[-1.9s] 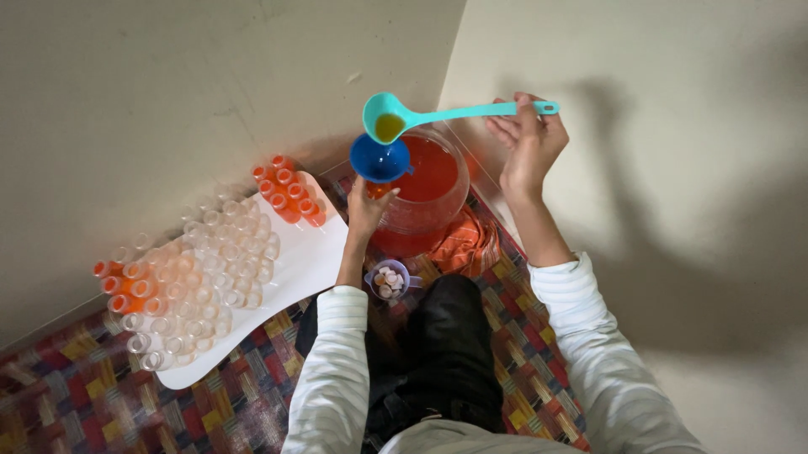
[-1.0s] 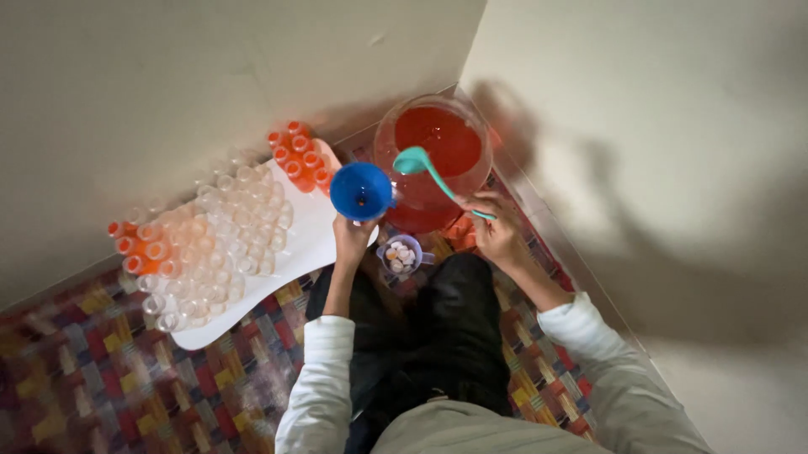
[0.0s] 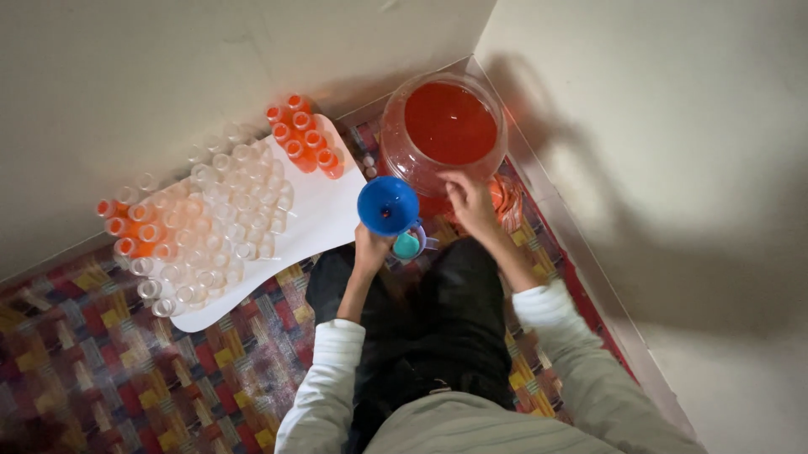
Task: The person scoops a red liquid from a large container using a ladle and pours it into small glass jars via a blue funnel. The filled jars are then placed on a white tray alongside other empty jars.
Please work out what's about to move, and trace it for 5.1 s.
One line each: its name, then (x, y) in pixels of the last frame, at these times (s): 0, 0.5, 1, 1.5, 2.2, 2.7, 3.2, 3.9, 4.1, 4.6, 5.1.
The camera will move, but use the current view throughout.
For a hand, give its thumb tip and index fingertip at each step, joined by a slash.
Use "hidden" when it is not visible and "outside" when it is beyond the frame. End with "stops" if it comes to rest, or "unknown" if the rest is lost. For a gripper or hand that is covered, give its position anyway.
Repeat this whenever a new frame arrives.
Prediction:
blue plastic funnel: (388, 206) (425, 210) (455, 169) (522, 119) (517, 133) (517, 141) stops
small glass jar of red liquid: (394, 218) (406, 224) (423, 200) (424, 193) (393, 201) (345, 205) (326, 206) (325, 205) (328, 207) (328, 198) (327, 194)
left hand: (396, 233)/(387, 216) (425, 227)/(420, 207) (445, 213)/(434, 180) (443, 208)/(432, 179) (413, 213)/(393, 180) (364, 209)/(341, 190) (343, 208)/(307, 190) (320, 226)/(316, 220) (312, 235)/(316, 226) (304, 226)/(315, 214) (299, 225)/(315, 210)
right hand: (447, 185)/(437, 175) (467, 219)/(402, 199) (466, 207)/(434, 129) (507, 144)/(537, 77) (495, 147)/(526, 115) (385, 193)/(380, 170) (337, 214)/(337, 200) (357, 202)/(347, 206) (357, 205)/(343, 209) (354, 196)/(339, 201) (354, 194)/(338, 198)

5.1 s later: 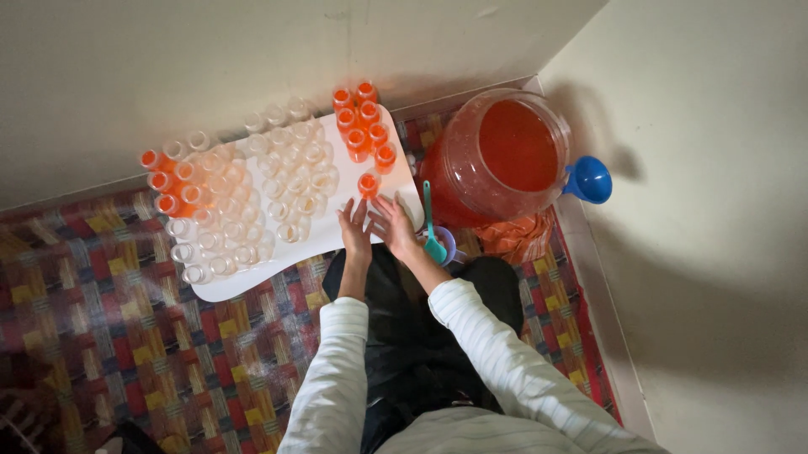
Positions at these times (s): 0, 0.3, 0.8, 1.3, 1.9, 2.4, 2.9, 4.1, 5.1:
small glass jar of red liquid: (369, 185) (367, 180) (365, 172) (364, 167) (369, 161) stops
small empty glass jar: (300, 112) (300, 112) (300, 112) (300, 112) (300, 112) (300, 112) (300, 112) (307, 114) (284, 108)
left hand: (334, 210)/(349, 198) (331, 204)/(348, 192) (334, 195)/(347, 183) (341, 191)/(348, 179) (358, 195)/(355, 184) (351, 171)/(350, 166) (308, 113)/(292, 104) (335, 136)/(317, 131) (307, 109)/(285, 103)
right hand: (397, 192)/(378, 191) (395, 187)/(375, 187) (394, 179)/(374, 180) (394, 176)/(373, 177) (402, 184)/(383, 185) (408, 194)/(390, 197) (410, 201)/(393, 204) (428, 205)/(410, 206) (435, 205)/(414, 204)

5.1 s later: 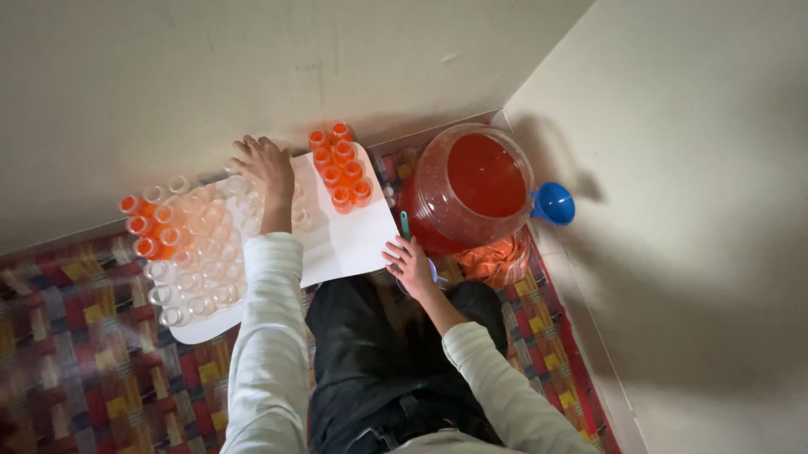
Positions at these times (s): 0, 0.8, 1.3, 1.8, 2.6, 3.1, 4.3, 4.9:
turquoise plastic ladle: (405, 226) (405, 226) (405, 226) (449, 247) (568, 206) (555, 209) (547, 209) (538, 209)
small empty glass jar: (263, 151) (327, 209) (410, 285) (393, 311) (308, 289) (398, 236) (443, 256) (441, 262)
left hand: (287, 151)/(264, 146) (338, 214)/(318, 188) (402, 277)/(389, 261) (384, 302)/(378, 274) (291, 280)/(287, 264) (383, 229)/(387, 206) (439, 252)/(445, 225) (453, 268)/(441, 233)
right hand: (414, 236)/(395, 236) (434, 250)/(425, 246) (419, 254)/(410, 253) (412, 239)/(422, 229) (570, 201)/(571, 197) (496, 170)/(488, 165) (473, 167)/(472, 166) (479, 166)/(473, 163)

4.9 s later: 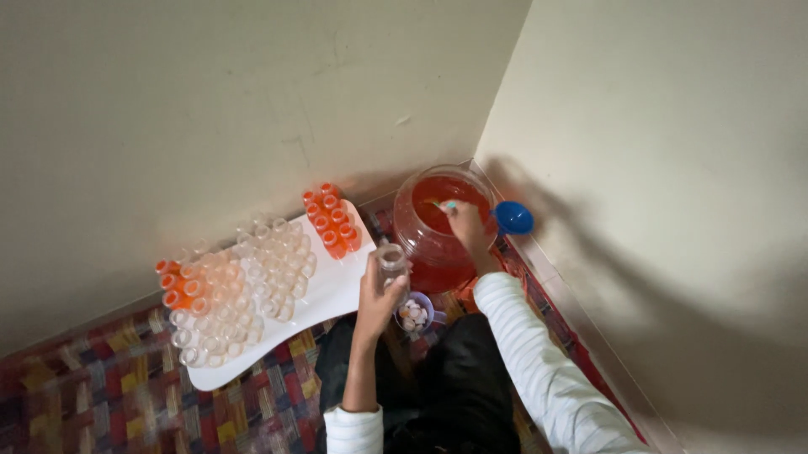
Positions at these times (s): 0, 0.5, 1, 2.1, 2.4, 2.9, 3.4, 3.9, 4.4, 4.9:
turquoise plastic ladle: (444, 206) (439, 209) (439, 212) (438, 218) (449, 209) (448, 201) (443, 205) (455, 227) (442, 194) (448, 204)
small empty glass jar: (393, 270) (403, 263) (406, 261) (398, 256) (398, 255) (400, 255) (398, 254) (383, 252) stops
left hand: (406, 276)/(394, 249) (422, 272)/(410, 249) (423, 265)/(411, 244) (404, 259)/(391, 235) (414, 261)/(394, 235) (413, 260)/(396, 237) (412, 260)/(398, 239) (399, 258)/(382, 239) (385, 255)/(370, 235) (395, 257)/(370, 230)
right hand: (446, 206)/(442, 205) (438, 208)/(437, 209) (438, 205)/(439, 211) (439, 211)/(436, 213) (443, 206)/(446, 207) (445, 201)/(444, 202) (442, 195)/(448, 200) (456, 227)/(460, 229) (454, 203)/(457, 208) (459, 203)/(469, 206)

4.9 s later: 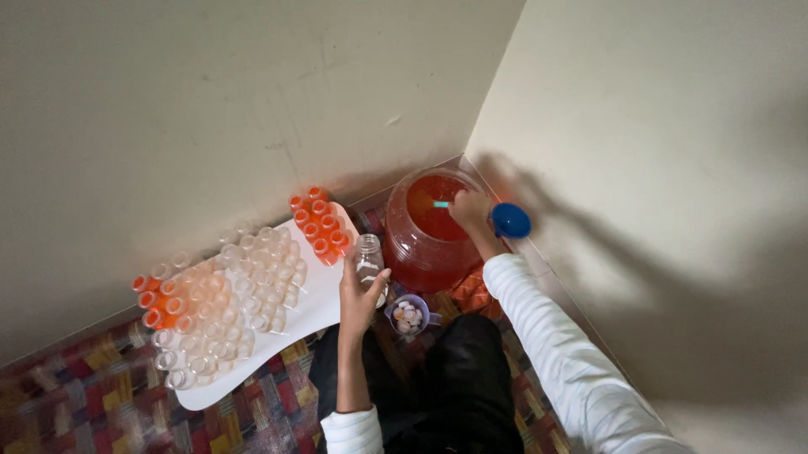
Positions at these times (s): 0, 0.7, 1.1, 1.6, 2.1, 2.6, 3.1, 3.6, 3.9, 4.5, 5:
turquoise plastic ladle: (438, 204) (444, 204) (436, 217) (428, 221) (435, 202) (458, 220) (459, 215) (459, 209) (452, 213) (456, 210) (433, 198)
left hand: (388, 271)/(361, 242) (386, 271)/(364, 245) (393, 280)/(372, 252) (362, 270)/(362, 247) (366, 271)/(365, 247) (375, 272)/(373, 247) (377, 271)/(376, 248) (376, 271)/(376, 248) (375, 272)/(375, 249) (375, 272)/(374, 249) (391, 277)/(374, 248)
right hand: (449, 204)/(459, 206) (452, 207)/(454, 208) (442, 213)/(455, 217) (442, 215)/(445, 223) (465, 204)/(465, 203) (477, 241)/(491, 203) (492, 239)/(494, 201) (497, 236)/(491, 195) (496, 235)/(486, 197) (479, 215)/(490, 198) (447, 207)/(450, 215)

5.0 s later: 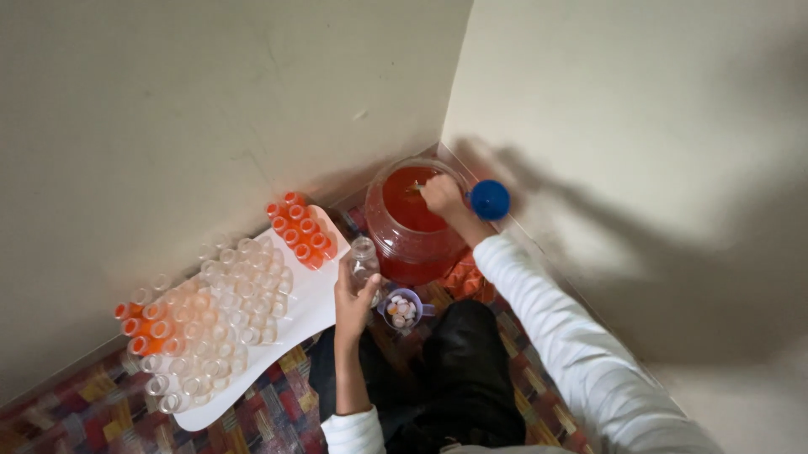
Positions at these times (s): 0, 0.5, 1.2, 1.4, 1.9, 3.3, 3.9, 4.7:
turquoise plastic ladle: (417, 188) (414, 198) (411, 212) (410, 217) (421, 219) (421, 201) (414, 195) hidden
left hand: (379, 274)/(359, 246) (370, 273)/(351, 246) (359, 271)/(347, 246) (374, 272)/(349, 245) (355, 273)/(346, 245) (369, 277)/(345, 252) (369, 277)/(345, 252) (375, 280)/(352, 255)
right hand: (431, 195)/(435, 203) (418, 196)/(418, 197) (421, 210)/(422, 213) (418, 210)/(424, 208) (419, 212)/(430, 206) (432, 206)/(435, 204) (428, 197)/(430, 200) (430, 205)/(435, 210)

